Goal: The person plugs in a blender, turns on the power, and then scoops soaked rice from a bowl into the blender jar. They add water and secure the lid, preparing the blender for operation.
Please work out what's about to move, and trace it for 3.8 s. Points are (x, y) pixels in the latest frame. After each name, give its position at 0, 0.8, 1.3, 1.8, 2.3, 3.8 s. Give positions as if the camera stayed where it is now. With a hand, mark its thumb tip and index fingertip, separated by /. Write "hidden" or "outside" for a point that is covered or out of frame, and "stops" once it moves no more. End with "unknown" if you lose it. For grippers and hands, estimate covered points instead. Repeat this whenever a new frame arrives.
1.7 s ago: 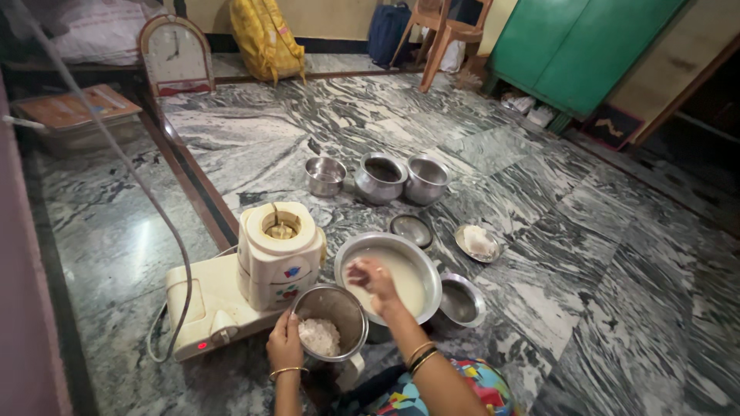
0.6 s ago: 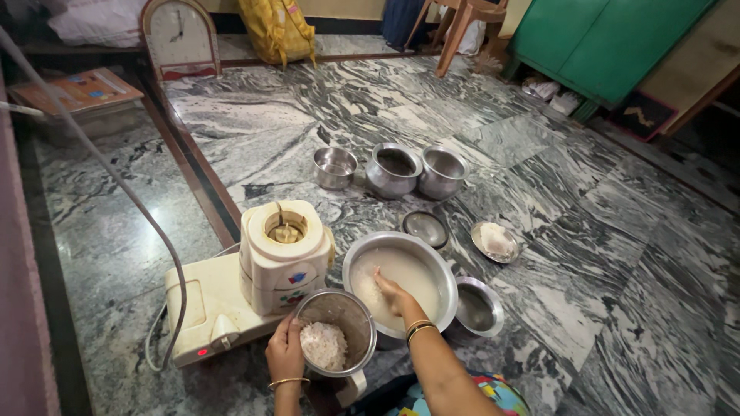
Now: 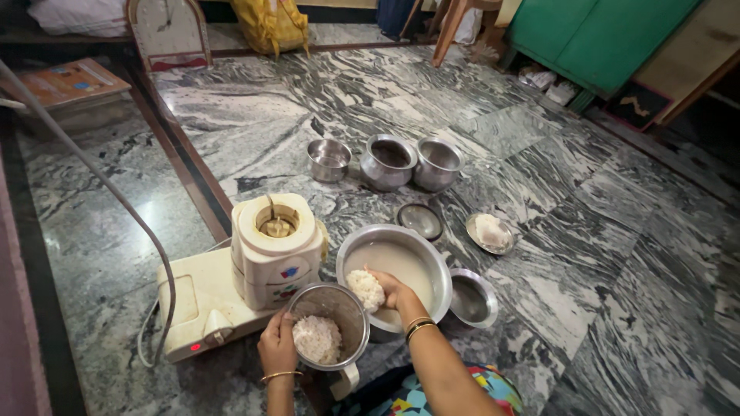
handful of soaked rice: (365, 289) (385, 278) (387, 276) (351, 281) (320, 335) (320, 335)
right hand: (362, 264)/(348, 279) (398, 259)/(382, 260) (398, 258)/(383, 258) (361, 255)/(343, 262) (329, 284)/(321, 288) (365, 273)/(372, 283)

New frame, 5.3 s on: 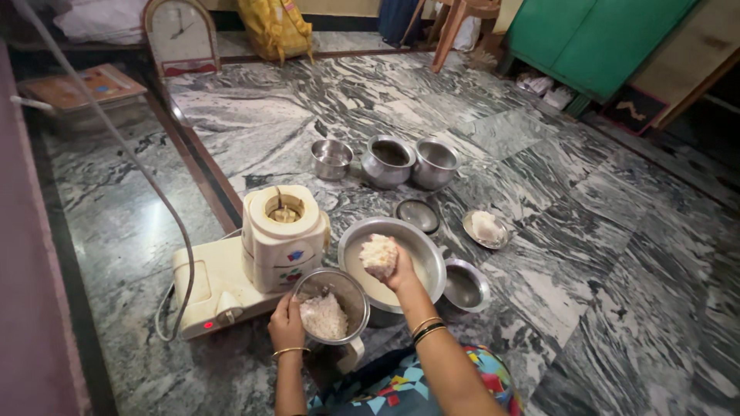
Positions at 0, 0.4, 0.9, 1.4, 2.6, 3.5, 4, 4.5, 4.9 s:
handful of soaked rice: (378, 255) (333, 292) (323, 315) (323, 315) (323, 315) (323, 315) hidden hidden hidden
handful of soaked rice: hidden hidden hidden hidden (372, 292) (388, 269) (341, 285) (325, 318) (325, 318)
right hand: (391, 236)/(371, 236) (344, 264)/(332, 267) (322, 296)/(316, 294) (392, 239)/(384, 244) (359, 268)/(357, 285) (397, 251)/(380, 251) (351, 256)/(338, 264) (357, 254)/(356, 261) (376, 253)/(370, 255)

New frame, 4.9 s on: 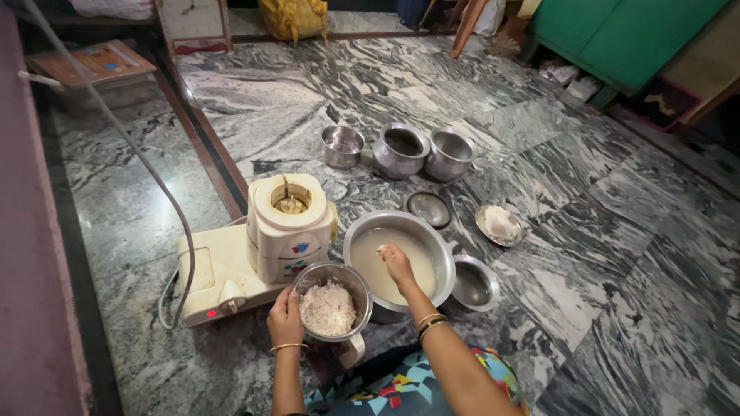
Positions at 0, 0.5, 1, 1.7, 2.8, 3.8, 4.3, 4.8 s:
left hand: (292, 292)/(290, 285) (291, 294)/(291, 286) (290, 296)/(290, 289) (298, 297)/(291, 291) (299, 298)/(299, 290) (309, 309)/(305, 289) stops
right hand: (383, 245)/(377, 247) (369, 281)/(373, 262) (393, 256)/(391, 259) (392, 268)/(386, 265) (313, 322)/(309, 305) (364, 247)/(358, 257) (387, 242)/(380, 248) (387, 261)/(387, 257)

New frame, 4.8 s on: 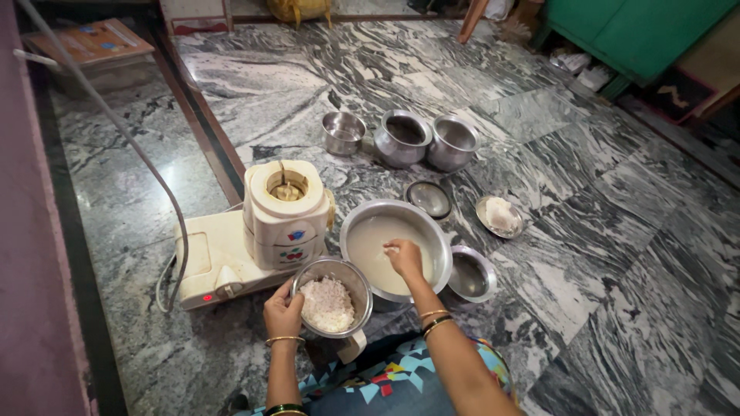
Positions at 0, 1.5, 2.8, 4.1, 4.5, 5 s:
right hand: (386, 250)/(386, 246) (316, 288)/(309, 282) (368, 275)/(382, 241) (383, 267)/(356, 253) (379, 268)/(351, 264) (378, 263)/(379, 245)

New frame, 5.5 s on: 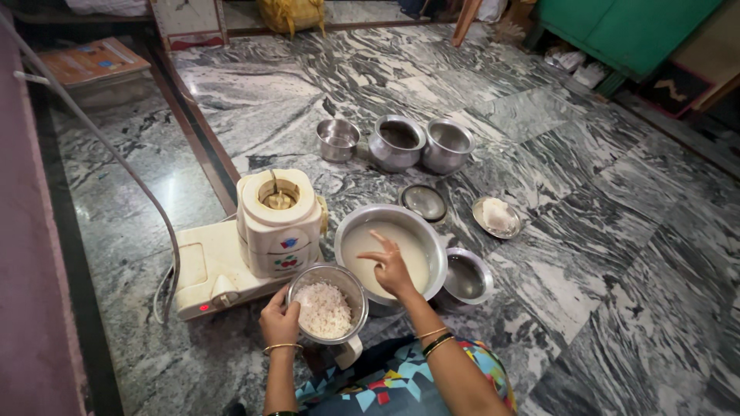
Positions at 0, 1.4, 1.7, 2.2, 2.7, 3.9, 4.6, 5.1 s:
steel blender jar with white handle: (327, 304) (325, 300) (325, 300) (326, 301) (326, 301) (326, 300) (316, 252) (302, 156)
left hand: (294, 302)/(288, 284) (291, 300)/(284, 283) (291, 301)/(285, 284) (292, 300)/(286, 285) (293, 302)/(286, 285) (296, 303)/(288, 281) (281, 260)/(266, 236) (224, 200)/(231, 192)
right hand: (380, 268)/(358, 257) (377, 275)/(382, 272) (383, 272)/(377, 265) (376, 282)/(352, 270) (391, 288)/(376, 281) (400, 277)/(390, 258) (345, 292)/(353, 262) (336, 181)/(338, 170)

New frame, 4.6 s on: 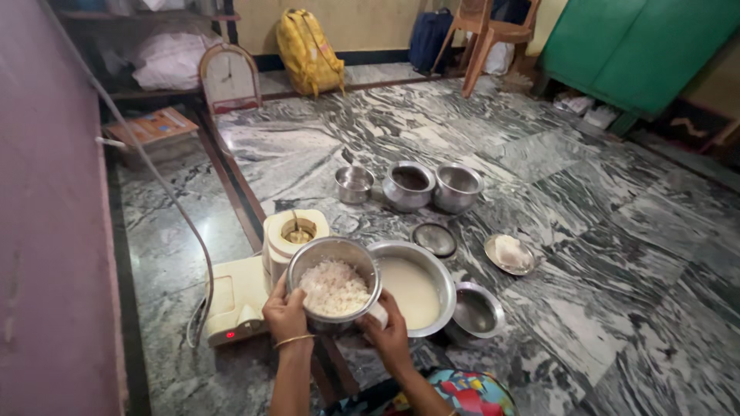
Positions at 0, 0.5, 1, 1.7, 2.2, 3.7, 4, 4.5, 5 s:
steel blender jar with white handle: (334, 282) (323, 197) (312, 182) (301, 187) (305, 190) stops
left hand: (303, 290)/(291, 268) (257, 236)/(263, 230) (219, 295)/(213, 292) (230, 312)/(231, 323) (241, 326)/(226, 338) (303, 303)/(277, 267) (303, 305)/(278, 268) (306, 317)/(281, 292) (352, 360)/(340, 320)
right hand: (359, 319)/(367, 292) (352, 218)/(354, 209) (342, 205)/(343, 199) (325, 209)/(334, 193) (338, 207)/(339, 201) (332, 208)/(332, 204) (328, 210)/(332, 205) (377, 250)/(379, 246) (413, 281)/(421, 262)

